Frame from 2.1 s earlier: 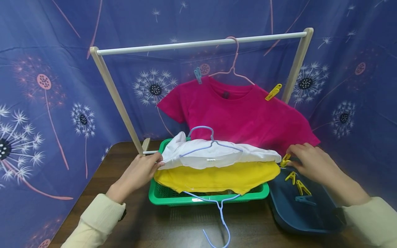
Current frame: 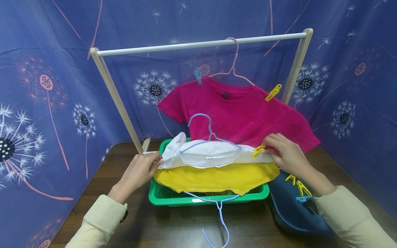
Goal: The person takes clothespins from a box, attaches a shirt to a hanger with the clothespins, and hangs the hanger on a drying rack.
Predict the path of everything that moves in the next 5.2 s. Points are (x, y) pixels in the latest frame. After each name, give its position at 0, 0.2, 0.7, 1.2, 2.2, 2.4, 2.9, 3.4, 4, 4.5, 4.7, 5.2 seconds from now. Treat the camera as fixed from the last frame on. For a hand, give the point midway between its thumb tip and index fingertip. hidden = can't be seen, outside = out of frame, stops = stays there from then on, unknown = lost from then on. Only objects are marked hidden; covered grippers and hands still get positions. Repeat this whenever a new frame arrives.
right hand: (268, 150) (268, 151) (272, 153) (288, 159) (290, 176) (290, 178) (291, 181) (293, 182) (293, 183) (292, 187) (290, 185) (288, 186)

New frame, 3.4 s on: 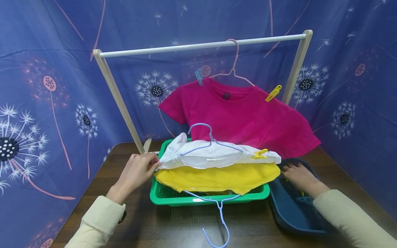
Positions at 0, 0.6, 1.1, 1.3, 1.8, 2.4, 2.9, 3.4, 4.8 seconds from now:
yellow clothespin: hidden hidden (286, 179) (286, 180) (287, 181) (291, 175) (286, 171) (273, 172) (196, 164)
right hand: (293, 182) (293, 183) (292, 187) (290, 185) (288, 186) (294, 182) (289, 176) (273, 175) (200, 169)

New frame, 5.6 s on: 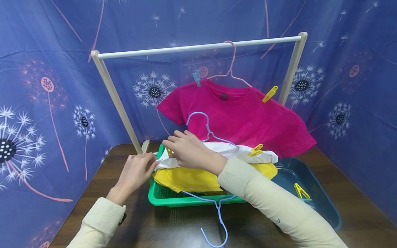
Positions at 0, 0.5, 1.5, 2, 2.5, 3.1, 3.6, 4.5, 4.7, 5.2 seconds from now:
white T-shirt on blue hanger: (214, 152) (214, 152) (214, 152) (214, 152) (214, 152) (215, 152) (204, 155) (212, 155) stops
right hand: (172, 153) (166, 151) (167, 154) (168, 156) (169, 156) (181, 157) (207, 159) (261, 149) (266, 153) (268, 157)

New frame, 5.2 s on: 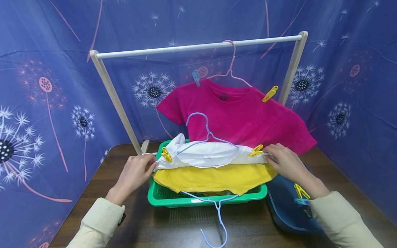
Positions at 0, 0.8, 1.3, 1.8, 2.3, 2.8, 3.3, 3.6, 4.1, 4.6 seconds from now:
white T-shirt on blue hanger: (212, 155) (211, 149) (210, 135) (210, 126) (209, 120) (209, 118) (209, 122) (209, 124) stops
yellow clothespin: (257, 151) (257, 138) (256, 118) (256, 103) (254, 91) (252, 87) (249, 96) (248, 98) stops
yellow clothespin: (167, 155) (164, 144) (162, 121) (161, 104) (160, 90) (159, 84) (160, 93) (163, 95) (169, 92) (169, 92)
left hand: (159, 165) (156, 155) (153, 132) (151, 116) (150, 101) (149, 93) (152, 102) (157, 107) (155, 112) (156, 132)
right hand: (268, 157) (271, 142) (269, 123) (270, 107) (269, 96) (267, 92) (264, 100) (263, 103) (262, 107) (278, 114)

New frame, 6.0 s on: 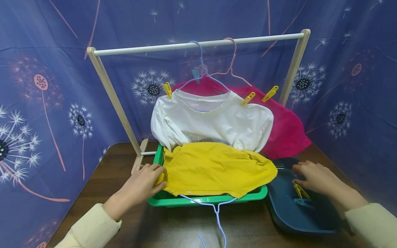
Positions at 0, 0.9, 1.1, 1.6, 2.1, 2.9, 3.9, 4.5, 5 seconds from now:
light blue clothespin: (303, 203) (303, 203) (303, 203) (303, 203) (300, 202) (299, 196) (294, 177) (286, 162) (270, 152)
left hand: (169, 183) (166, 185) (166, 185) (166, 182) (164, 180) (163, 175) (162, 169) stops
right hand: (298, 182) (304, 202) (306, 205) (308, 205) (310, 204) (308, 195) (302, 179) (294, 162) (280, 152)

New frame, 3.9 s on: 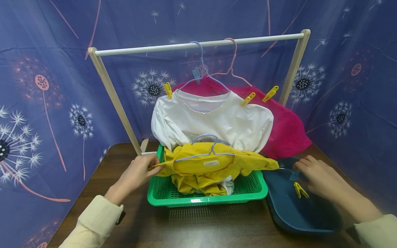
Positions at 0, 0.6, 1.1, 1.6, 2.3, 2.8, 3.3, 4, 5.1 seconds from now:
light blue clothespin: (295, 176) (286, 162) (271, 151) (261, 149) (255, 150) stops
right hand: (302, 179) (294, 162) (280, 152) (267, 149) (263, 150) (262, 150) (259, 151) (271, 155) (300, 184)

